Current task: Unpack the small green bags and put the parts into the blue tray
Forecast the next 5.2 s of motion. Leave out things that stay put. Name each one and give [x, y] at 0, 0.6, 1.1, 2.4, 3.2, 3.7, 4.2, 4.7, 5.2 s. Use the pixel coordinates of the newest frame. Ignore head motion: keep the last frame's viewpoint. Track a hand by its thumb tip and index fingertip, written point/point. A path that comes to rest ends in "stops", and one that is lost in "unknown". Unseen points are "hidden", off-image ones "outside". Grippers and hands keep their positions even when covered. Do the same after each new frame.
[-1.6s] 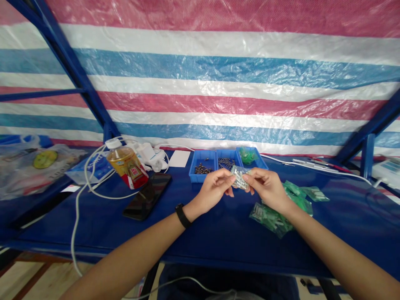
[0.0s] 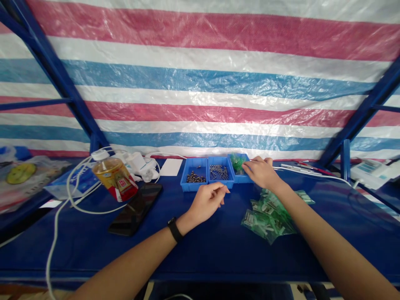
small green bag of parts: hidden hidden hidden [240, 179] [229, 185] [245, 159] [238, 166] [243, 160] [240, 167]
left hand: [227, 188]/[229, 195] [228, 194]/[231, 201] [227, 198]/[232, 204] [234, 189]/[235, 191] [232, 188]/[226, 195] [223, 179]/[225, 193] [222, 182]/[221, 195] [222, 184]/[222, 198] [223, 185]/[223, 199]
right hand: [243, 166]/[243, 168] [241, 169]/[236, 169] [240, 184]/[236, 175] [245, 175]/[252, 174] [231, 177]/[233, 193] [243, 152]/[252, 163] [231, 168]/[239, 166] [245, 156]/[247, 160] [241, 170]/[245, 172]

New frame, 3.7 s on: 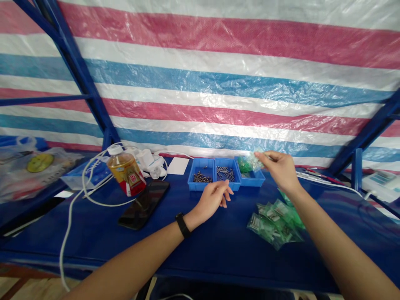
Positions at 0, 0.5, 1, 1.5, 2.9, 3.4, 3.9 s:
small green bag of parts: [254, 162] [246, 169] [251, 163] [247, 170] stops
small green bag of parts: [286, 197] [286, 197] [286, 197] [286, 197] [292, 196] [287, 194] [291, 179]
right hand: [253, 155]/[260, 167] [238, 170]/[246, 169] [252, 159]/[254, 164] [248, 173]/[252, 175] [288, 193]/[284, 187] [284, 198]/[280, 187] [283, 183]/[285, 175]

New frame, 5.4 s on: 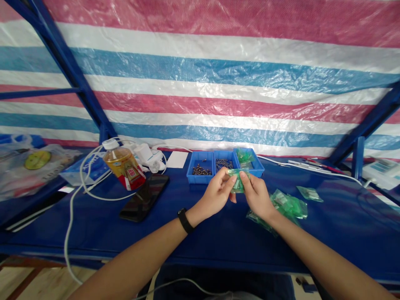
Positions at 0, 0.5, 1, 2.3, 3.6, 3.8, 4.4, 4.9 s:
small green bag of parts: [238, 179] [239, 181] [260, 154] [247, 161] hidden hidden hidden hidden
small green bag of parts: [310, 194] [310, 194] [310, 194] [310, 194] [234, 172] [233, 175] [236, 181] [249, 163]
left hand: [240, 177]/[234, 182] [241, 177]/[235, 183] [225, 175]/[228, 174] [227, 180]/[231, 179] [236, 171]/[232, 176] [232, 169]/[230, 178] [235, 175]/[233, 184] [226, 165]/[229, 166]
right hand: [240, 173]/[241, 189] [242, 174]/[240, 189] [260, 150]/[264, 156] [307, 185]/[304, 176] [240, 174]/[240, 185] [237, 177]/[241, 188] [238, 176]/[242, 185] [254, 162]/[259, 172]

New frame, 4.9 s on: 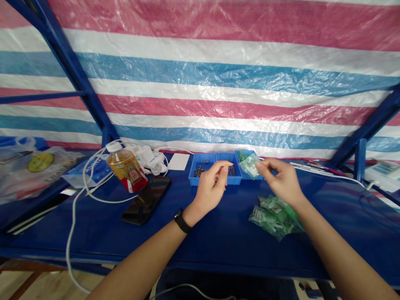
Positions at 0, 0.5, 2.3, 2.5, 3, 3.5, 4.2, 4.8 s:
small green bag of parts: hidden hidden [289, 178] [279, 169] [232, 176] [239, 183] [242, 184] [256, 162]
right hand: [257, 164]/[262, 174] [249, 162]/[254, 169] [287, 178]/[285, 177] [282, 167]/[281, 166] [239, 174]/[238, 173] [241, 176]/[247, 188] [243, 177]/[250, 190] [261, 158]/[269, 171]

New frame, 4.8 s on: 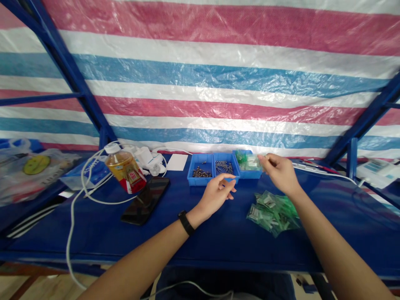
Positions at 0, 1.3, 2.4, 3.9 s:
small green bag of parts: [253, 162] [244, 164] [243, 163] hidden
small green bag of parts: [266, 200] [266, 200] [266, 200] [262, 192]
left hand: [238, 181]/[237, 180] [236, 189]/[239, 189] [237, 191]/[241, 192] [239, 194]/[242, 195]
right hand: [257, 158]/[265, 171] [250, 170]/[245, 163] [249, 169]/[246, 166] [261, 199]/[261, 192]

